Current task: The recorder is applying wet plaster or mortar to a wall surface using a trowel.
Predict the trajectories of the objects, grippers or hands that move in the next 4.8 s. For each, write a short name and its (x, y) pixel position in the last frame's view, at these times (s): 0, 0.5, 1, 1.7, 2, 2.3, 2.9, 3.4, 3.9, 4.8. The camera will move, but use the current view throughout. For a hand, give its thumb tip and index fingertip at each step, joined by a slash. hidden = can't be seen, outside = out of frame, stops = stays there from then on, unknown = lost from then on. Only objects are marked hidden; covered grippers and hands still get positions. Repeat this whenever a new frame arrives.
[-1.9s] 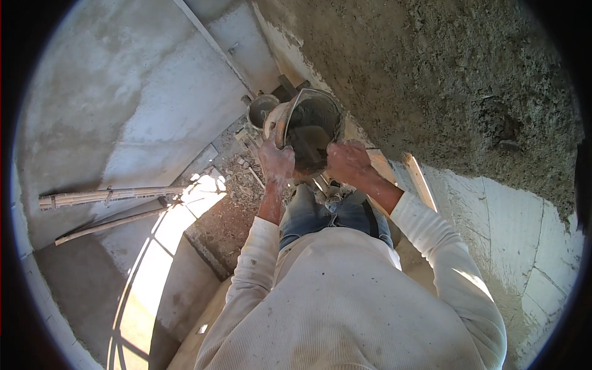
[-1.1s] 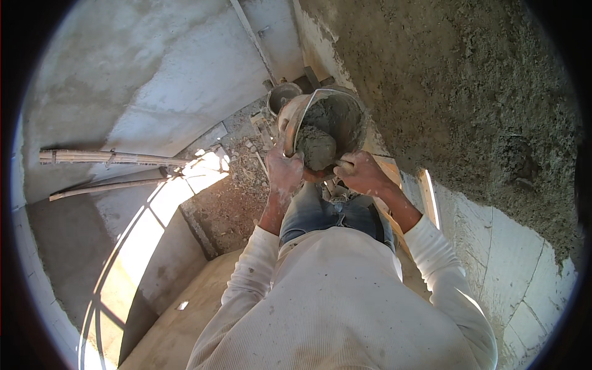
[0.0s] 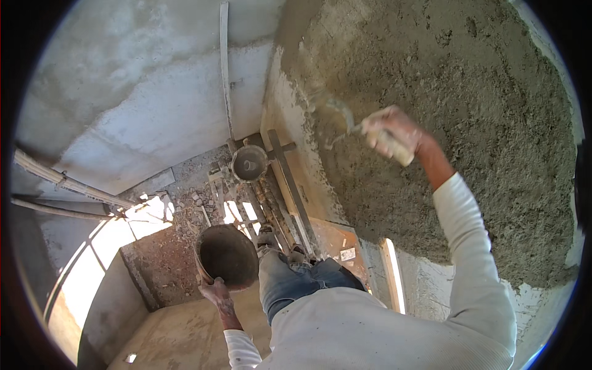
orange mortar bucket with wire handle: (227, 257) (254, 225) (319, 201) (320, 213) (289, 223) (257, 231) (261, 228) (348, 223) (351, 216) (229, 257)
pointed trowel with wooden handle: (353, 128) (311, 212) (318, 223) (332, 227) (364, 208) (416, 271) (435, 202) (351, 234) (341, 235) (470, 187)
left hand: (218, 279)/(209, 268) (238, 244)/(227, 228) (300, 223)/(296, 195) (295, 234)/(292, 219) (271, 243)/(266, 227) (244, 255)/(237, 240) (245, 247)/(237, 237) (330, 237)/(330, 211) (325, 233)/(325, 211) (221, 279)/(213, 269)
right hand: (380, 119)/(376, 124) (333, 219)/(333, 214) (333, 226)/(335, 222) (339, 243)/(341, 241) (375, 230)/(380, 224) (450, 284)/(448, 272) (442, 223)/(436, 225) (362, 240)/(367, 230) (349, 252)/(350, 247) (488, 207)/(476, 214)

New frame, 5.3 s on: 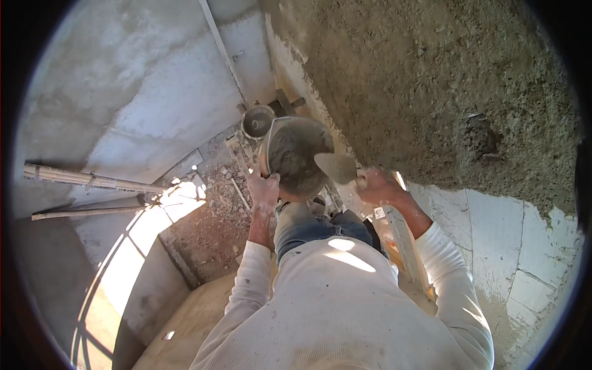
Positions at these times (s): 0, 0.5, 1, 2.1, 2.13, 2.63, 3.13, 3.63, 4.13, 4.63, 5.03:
orange mortar bucket with wire handle: (297, 157) (316, 140) (309, 133) (312, 123) (309, 122) (312, 117) (305, 123) (298, 134) (307, 137) (305, 137) (275, 150)
pointed trowel with wooden handle: (342, 170) (381, 123) (316, 145) (303, 151) (301, 154) (304, 140) (321, 134) (305, 144) (299, 160) (323, 154) (314, 69)
left hand: (272, 173)/(269, 163) (292, 152)/(288, 133) (286, 148)/(283, 133) (279, 130)/(284, 114) (280, 130)/(283, 112) (288, 137)/(281, 112) (284, 139)/(277, 113) (271, 157)/(267, 133) (279, 159)/(275, 135) (283, 158)/(279, 143) (256, 171)/(254, 159)
right hand: (359, 184)/(360, 180) (382, 171)/(388, 150) (325, 148)/(324, 146) (327, 144)/(325, 144) (325, 148)/(323, 148) (321, 146)/(325, 146) (329, 137)/(335, 137) (318, 159)/(323, 153) (309, 166)/(318, 178) (332, 165)/(340, 180) (341, 91)/(357, 88)

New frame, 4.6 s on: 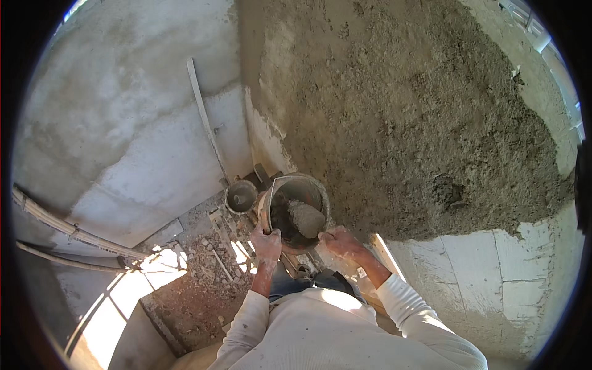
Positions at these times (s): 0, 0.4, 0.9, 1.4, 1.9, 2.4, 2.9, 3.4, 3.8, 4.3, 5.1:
orange mortar bucket with wire handle: (295, 211) (266, 222) (223, 268) (271, 217) (298, 202) (255, 212) (221, 260) (264, 215) (307, 215) (329, 208) (323, 210)
pointed trowel with wooden handle: (313, 225) (307, 155) (390, 25) (303, 209) (305, 216) (274, 148) outside (334, 237) (335, 233) (316, 230) (313, 226)
left hand: (276, 231)/(272, 216) (250, 243)/(247, 231) (216, 284)/(211, 278) (253, 233)/(246, 215) (274, 219)/(272, 203) (241, 234)/(237, 223) (216, 271)/(208, 261) (246, 232)/(242, 221) (283, 221)/(285, 208) (302, 215)/(305, 193) (301, 233)/(293, 207)
right hand: (321, 234)/(329, 246) (330, 174)/(343, 170) (389, 32)/(387, 42) (320, 221)/(325, 217) (317, 231)/(321, 225) (304, 167)/(316, 158) (427, 11)/(421, 25) (343, 252)/(345, 253) (345, 259)/(346, 250) (331, 239)/(330, 237) (316, 242)/(325, 247)

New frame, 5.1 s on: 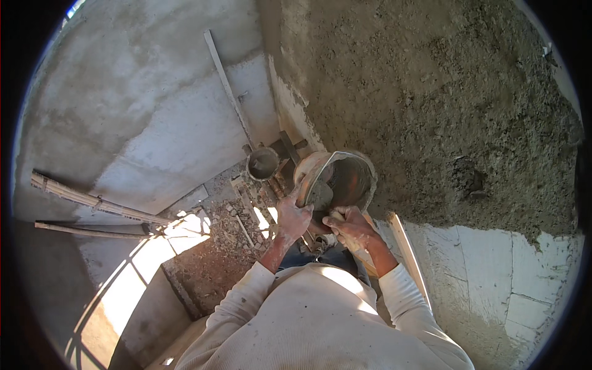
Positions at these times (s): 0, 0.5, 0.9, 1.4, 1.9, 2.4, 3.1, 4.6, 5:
orange mortar bucket with wire handle: (336, 186) (302, 177) (261, 190) (260, 203) (348, 177) (355, 165) (343, 163) (349, 158) (338, 171)
pointed trowel with wooden handle: (324, 202) (341, 148) (201, 109) (399, 109) (333, 201) (341, 182) (351, 168) (356, 182) (327, 184)
left hand: (310, 208)/(305, 180) (283, 194)/(280, 183) (247, 210)/(241, 198) (246, 219)/(242, 209) (321, 186)/(323, 161) (322, 165)/(329, 142) (314, 169)/(318, 149) (309, 181)/(322, 146) (308, 196)/(305, 171)
right hand: (325, 218)/(334, 224) (355, 173)/(363, 171) (244, 88)/(261, 82) (415, 127)/(413, 139) (338, 220)/(344, 210) (360, 192)/(360, 190) (354, 185)/(356, 183) (357, 182)/(362, 185) (333, 199)/(337, 210)

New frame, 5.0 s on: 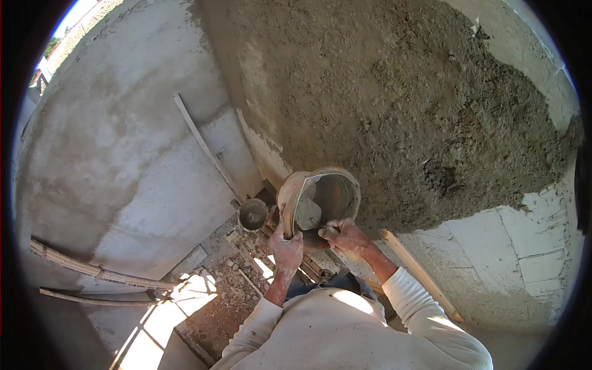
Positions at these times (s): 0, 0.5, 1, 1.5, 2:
orange mortar bucket with wire handle: (320, 204) (287, 219) (252, 251) (301, 220) (332, 211)
pointed trowel with wooden handle: (313, 218) (335, 148) (461, 38) (334, 233) (326, 231)
left hand: (298, 233)/(290, 212) (275, 241)/(268, 230) (248, 273)/(239, 265) (280, 241)/(278, 226) (303, 223)/(304, 200)
right hand: (322, 230)/(329, 239) (364, 179)/(376, 172) (472, 121)/(454, 129) (351, 241)/(353, 237) (344, 238)/(344, 236)

